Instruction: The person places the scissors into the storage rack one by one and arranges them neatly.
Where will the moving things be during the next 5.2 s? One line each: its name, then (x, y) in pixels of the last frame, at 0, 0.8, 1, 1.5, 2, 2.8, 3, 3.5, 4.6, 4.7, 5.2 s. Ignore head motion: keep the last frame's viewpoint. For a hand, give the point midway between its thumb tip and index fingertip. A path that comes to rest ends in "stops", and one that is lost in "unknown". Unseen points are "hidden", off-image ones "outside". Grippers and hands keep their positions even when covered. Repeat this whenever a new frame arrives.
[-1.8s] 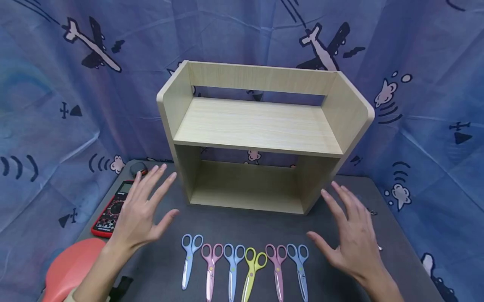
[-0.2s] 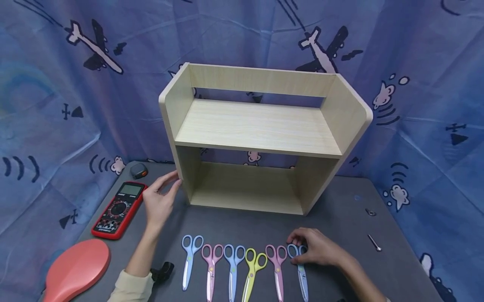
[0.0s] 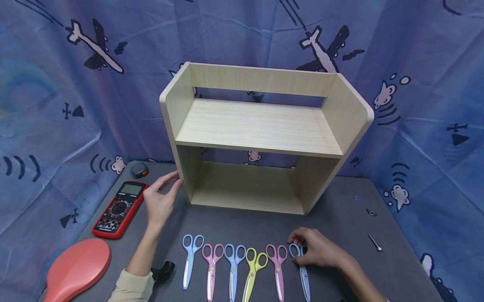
light blue scissors: (302, 268) (317, 276) (318, 284) (307, 273) (287, 237) (255, 141) (248, 132) (224, 125) (203, 122) (202, 122) (197, 122)
right hand: (298, 251) (314, 262) (317, 268) (321, 260) (309, 233) (274, 144) (265, 135) (240, 122) (213, 128) (212, 129) (204, 129)

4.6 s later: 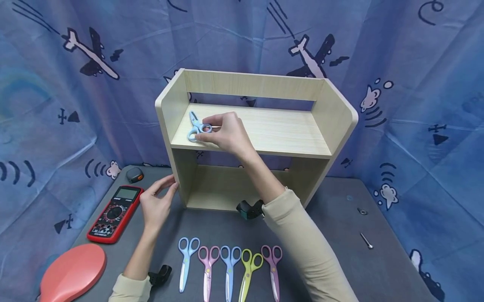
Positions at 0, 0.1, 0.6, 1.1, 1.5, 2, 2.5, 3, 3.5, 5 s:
pink scissors: (274, 269) (274, 269) (274, 269) (274, 269) (274, 269) (274, 269) (274, 269) (274, 269) (274, 268) (295, 279)
right hand: (207, 131) (206, 132) (198, 132) (197, 132) (201, 135) (236, 168) (263, 216) (271, 246) (273, 253) (296, 264)

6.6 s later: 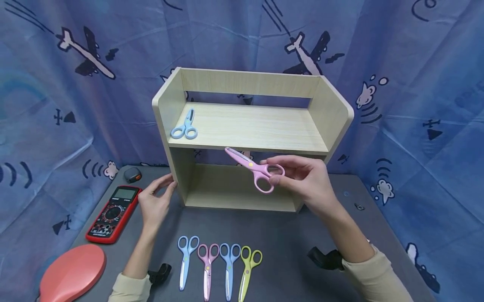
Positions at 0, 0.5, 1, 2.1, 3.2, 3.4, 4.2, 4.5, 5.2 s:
pink scissors: (253, 167) (233, 129) (217, 118) (207, 125) (211, 126) stops
right hand: (277, 171) (249, 133) (227, 118) (218, 130) (217, 135) (217, 135) (218, 134) (220, 135) (239, 191)

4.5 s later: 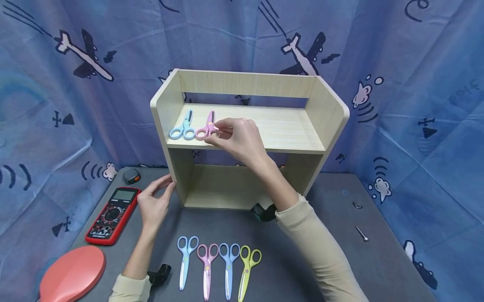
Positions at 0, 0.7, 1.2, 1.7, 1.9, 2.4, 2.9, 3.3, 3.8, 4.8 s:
yellow scissors: (247, 268) (247, 268) (247, 268) (247, 269) (247, 269) (250, 270) (257, 274) (262, 282) (260, 283) (250, 206)
right hand: (218, 135) (237, 190) (248, 238) (256, 254) (257, 256) (260, 258) (268, 269) (279, 278) (280, 281) (271, 217)

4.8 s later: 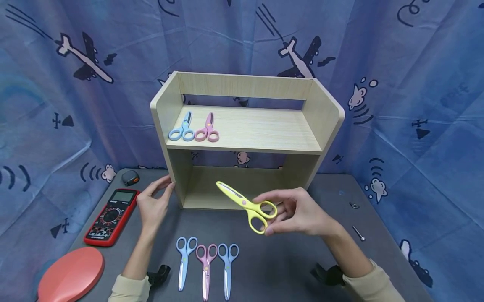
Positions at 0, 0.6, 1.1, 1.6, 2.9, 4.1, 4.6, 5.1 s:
yellow scissors: (248, 205) (245, 144) (238, 122) (233, 125) stops
right hand: (269, 216) (259, 159) (245, 131) (239, 131) (240, 134) (251, 155) (243, 209) (231, 245)

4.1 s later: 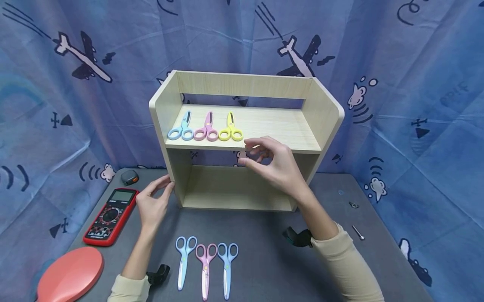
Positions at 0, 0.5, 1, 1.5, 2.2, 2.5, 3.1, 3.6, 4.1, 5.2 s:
light blue scissors: (227, 266) (227, 266) (227, 266) (227, 266) (231, 265) (238, 266) (245, 280) (241, 266) (242, 215) (260, 122)
right hand: (250, 154) (242, 208) (230, 244) (232, 250) (238, 252) (246, 259) (263, 273) (262, 264) (263, 222) (266, 133)

